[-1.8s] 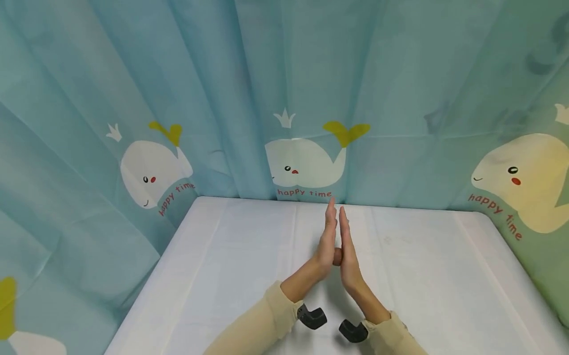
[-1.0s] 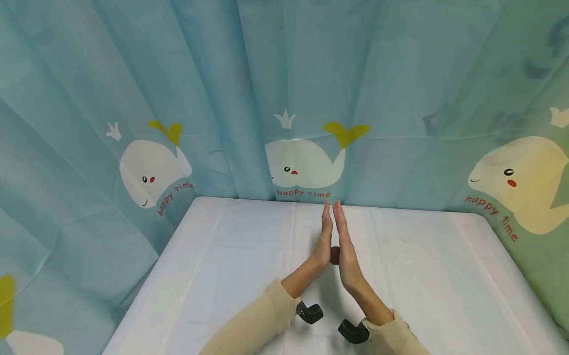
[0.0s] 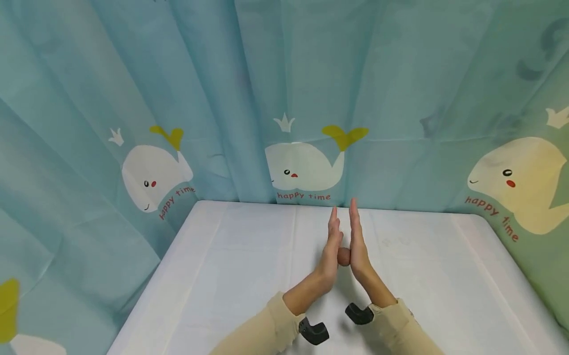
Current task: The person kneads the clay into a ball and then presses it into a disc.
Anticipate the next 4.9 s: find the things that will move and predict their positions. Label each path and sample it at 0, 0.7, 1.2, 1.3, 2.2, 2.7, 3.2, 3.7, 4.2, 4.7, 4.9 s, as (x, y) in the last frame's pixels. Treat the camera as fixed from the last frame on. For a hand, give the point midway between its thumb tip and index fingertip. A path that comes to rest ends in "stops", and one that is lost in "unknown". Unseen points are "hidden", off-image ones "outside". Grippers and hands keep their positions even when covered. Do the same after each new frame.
brown clay ball: (344, 256) (341, 256) (345, 255) (339, 258) (338, 260) (331, 259) (327, 257) (333, 253) (335, 251) (338, 248) (330, 251)
left hand: (333, 214) (332, 208) (336, 212) (332, 209) (330, 214) (325, 208) (321, 200) (323, 203) (321, 203) (327, 206) (321, 200)
right hand: (353, 210) (349, 215) (355, 212) (350, 217) (350, 210) (341, 218) (336, 219) (343, 212) (343, 208) (347, 201) (338, 209)

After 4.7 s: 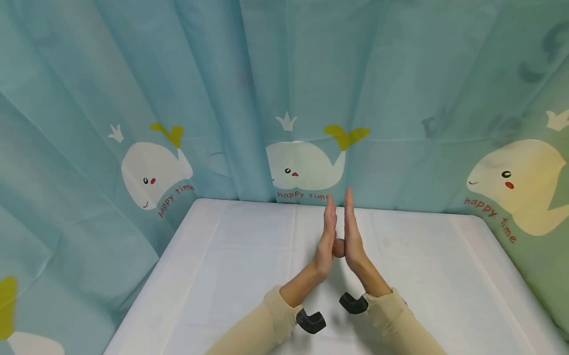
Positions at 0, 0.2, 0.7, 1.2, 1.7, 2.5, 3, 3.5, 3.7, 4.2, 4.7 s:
left hand: (328, 206) (323, 200) (323, 196) (331, 201) (328, 204) (332, 204) (326, 197) (336, 205) (337, 204) (328, 194) (334, 199)
right hand: (348, 200) (339, 209) (344, 206) (352, 200) (347, 194) (352, 196) (344, 210) (350, 198) (354, 195) (344, 205) (355, 201)

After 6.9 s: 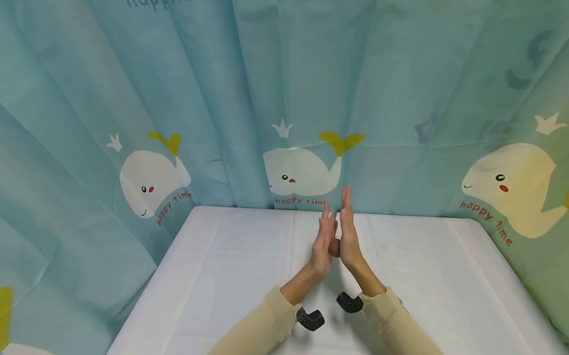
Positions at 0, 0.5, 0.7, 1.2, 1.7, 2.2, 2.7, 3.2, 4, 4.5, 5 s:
brown clay ball: (335, 248) (334, 249) (333, 250) (337, 250) (336, 249) (337, 254) (331, 253) (326, 255) (330, 255) (334, 248) (339, 250)
right hand: (346, 201) (339, 202) (339, 212) (349, 208) (345, 207) (344, 209) (338, 212) (336, 221) (335, 213) (344, 215) (344, 210)

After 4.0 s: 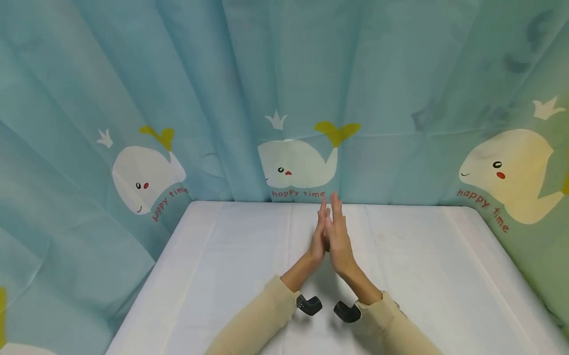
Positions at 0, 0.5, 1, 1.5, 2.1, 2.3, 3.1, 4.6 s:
brown clay ball: (327, 248) (331, 240) (336, 243) (330, 245) (336, 241) (338, 242) hidden hidden
left hand: (321, 203) (321, 196) (321, 205) (321, 201) (320, 199) (318, 200) (293, 210) (276, 208)
right hand: (332, 206) (340, 207) (341, 202) (338, 209) (347, 208) (348, 208) (365, 218) (374, 218)

